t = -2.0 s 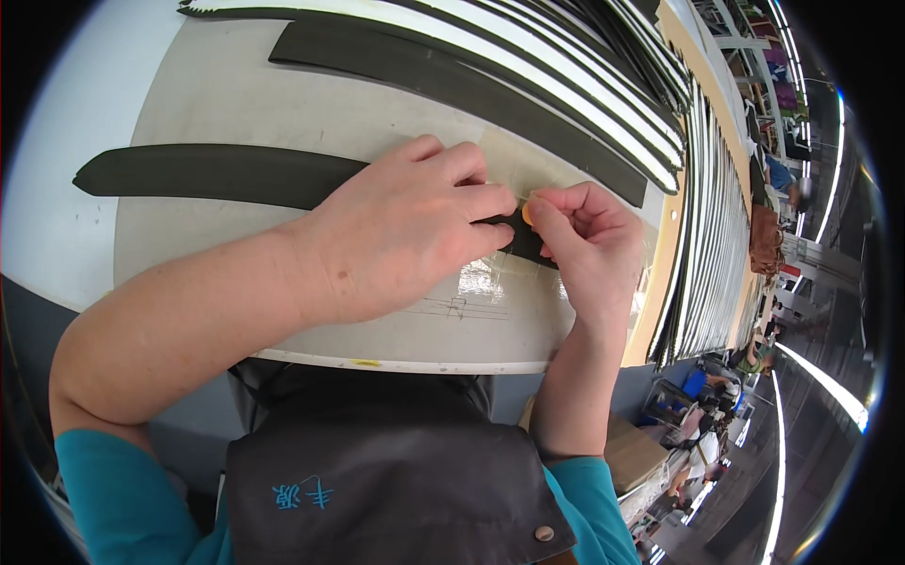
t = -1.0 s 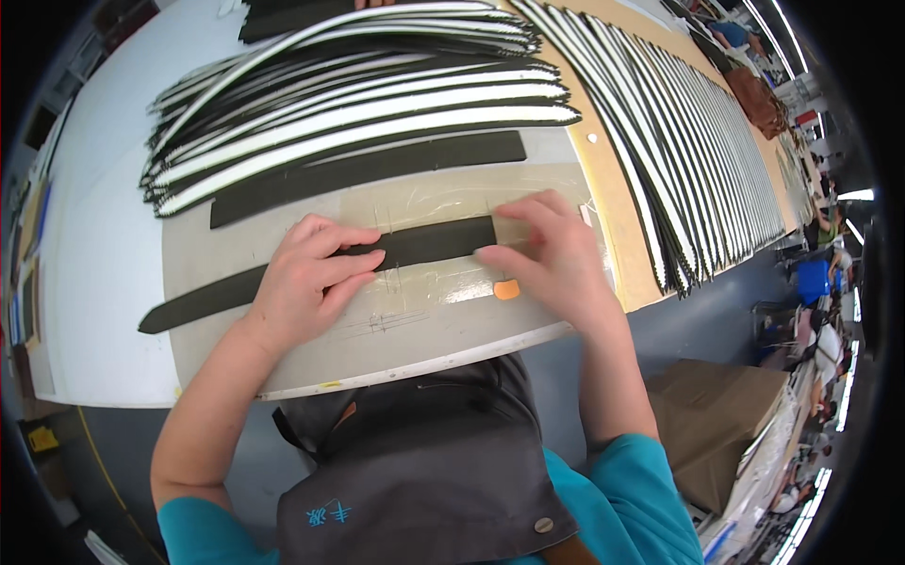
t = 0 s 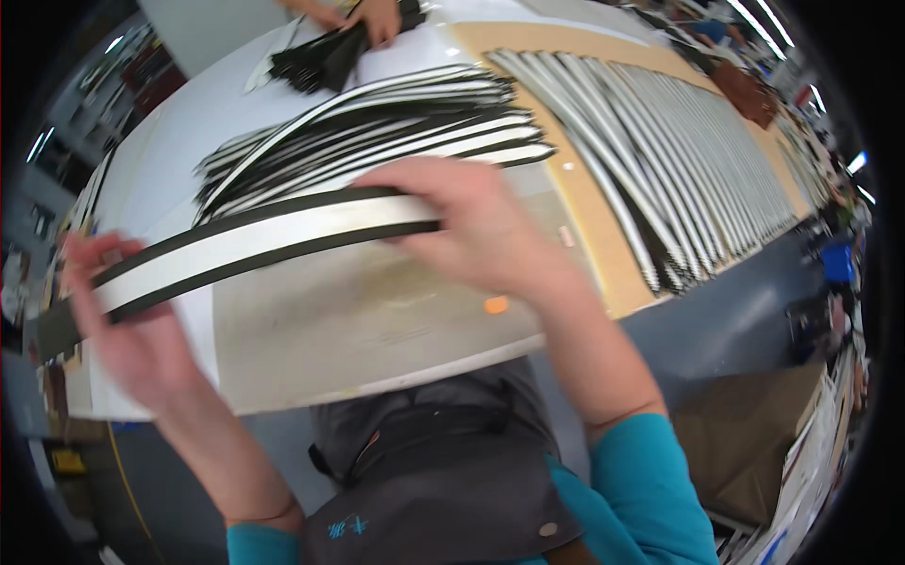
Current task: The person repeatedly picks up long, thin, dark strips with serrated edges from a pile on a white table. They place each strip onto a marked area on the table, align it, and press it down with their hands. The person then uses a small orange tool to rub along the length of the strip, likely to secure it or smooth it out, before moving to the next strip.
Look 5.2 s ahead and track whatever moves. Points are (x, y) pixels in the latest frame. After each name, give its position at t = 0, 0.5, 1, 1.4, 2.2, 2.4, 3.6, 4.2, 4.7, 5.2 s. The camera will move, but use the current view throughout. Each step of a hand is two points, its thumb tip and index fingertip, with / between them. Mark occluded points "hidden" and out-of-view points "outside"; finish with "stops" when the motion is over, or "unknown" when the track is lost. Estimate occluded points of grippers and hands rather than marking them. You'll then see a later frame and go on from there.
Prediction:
long dark strip with white backing: (254, 242) (402, 293) (431, 279) (436, 279) (467, 272) (365, 302) (377, 300) (354, 299) (330, 305) (335, 308)
left hand: (83, 281)/(95, 236) (334, 339)/(338, 325) (390, 312)/(407, 292) (380, 310)/(400, 294) (441, 292)/(456, 272) (460, 291)/(474, 272) (464, 288)/(489, 265) (472, 275)/(462, 248) (419, 287)/(427, 272) (418, 292)/(426, 278)
right hand: (382, 244)/(360, 184) (546, 292)/(540, 262) (546, 284)/(547, 251) (542, 299)/(554, 252) (553, 288)/(560, 250) (555, 287)/(560, 250) (504, 252)/(503, 243) (506, 270)/(490, 253) (500, 274)/(480, 258) (497, 294)/(476, 271)

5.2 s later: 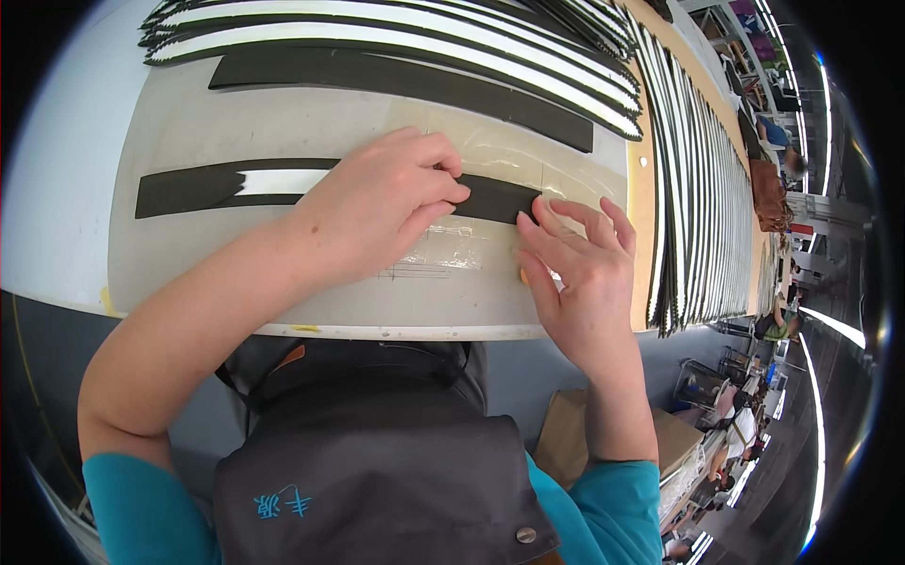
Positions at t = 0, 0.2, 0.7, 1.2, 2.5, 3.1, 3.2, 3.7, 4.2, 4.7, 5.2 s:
long dark strip with white backing: (308, 181) (304, 183) (286, 187) (284, 182) (470, 202) (329, 173) (322, 174) (429, 194) (433, 200) (431, 198) (423, 195)
left hand: (439, 208)/(458, 195) (438, 209)/(458, 198) (404, 225)/(441, 200) (422, 214)/(438, 184) (430, 221)/(461, 202) (430, 223)/(466, 206) (426, 227)/(460, 209) (379, 225)/(416, 199) (376, 221)/(417, 200) (367, 221)/(412, 199) (364, 221)/(406, 199)
right hand: (527, 255)/(522, 219) (482, 262)/(486, 204) (510, 265)/(509, 213) (526, 221)/(536, 195) (517, 253)/(527, 218) stops

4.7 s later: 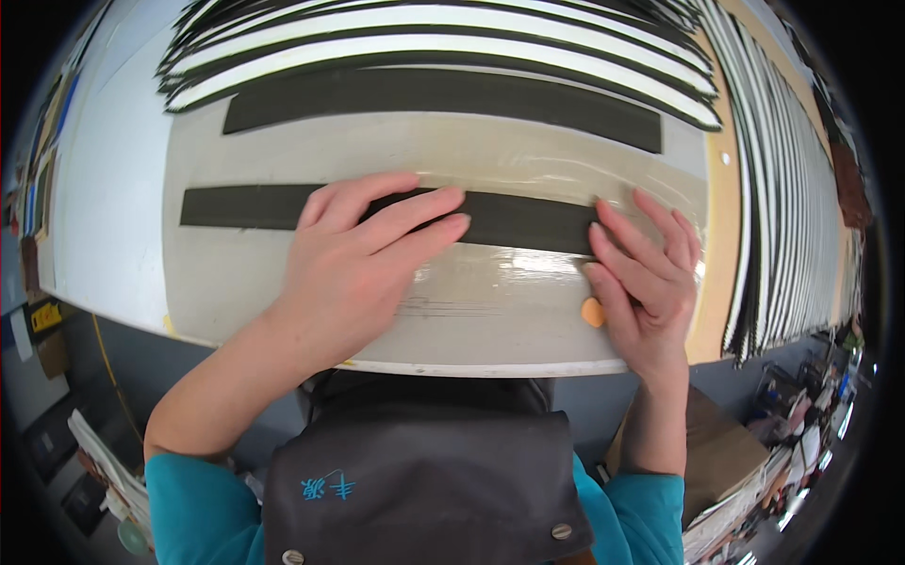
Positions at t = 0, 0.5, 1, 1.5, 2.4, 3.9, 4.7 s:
long dark strip with white backing: (474, 218) (464, 216) (317, 193) (320, 189) (334, 194) stops
small flat orange tool: (593, 311) (593, 311) (593, 311) (593, 306) hidden (505, 196) (512, 228)
left hand: (405, 248)/(450, 223) (401, 249)/(443, 223) (411, 253)/(456, 222) (437, 250)/(468, 216) (433, 259)/(467, 229) (437, 267)/(466, 226) (440, 267)/(466, 226)
right hand: (586, 271)/(592, 237) (581, 268)/(586, 239) (597, 259)/(602, 232) (602, 301)/(616, 295) (502, 178)/(509, 185) (511, 185)/(520, 185) (511, 219)/(517, 218)

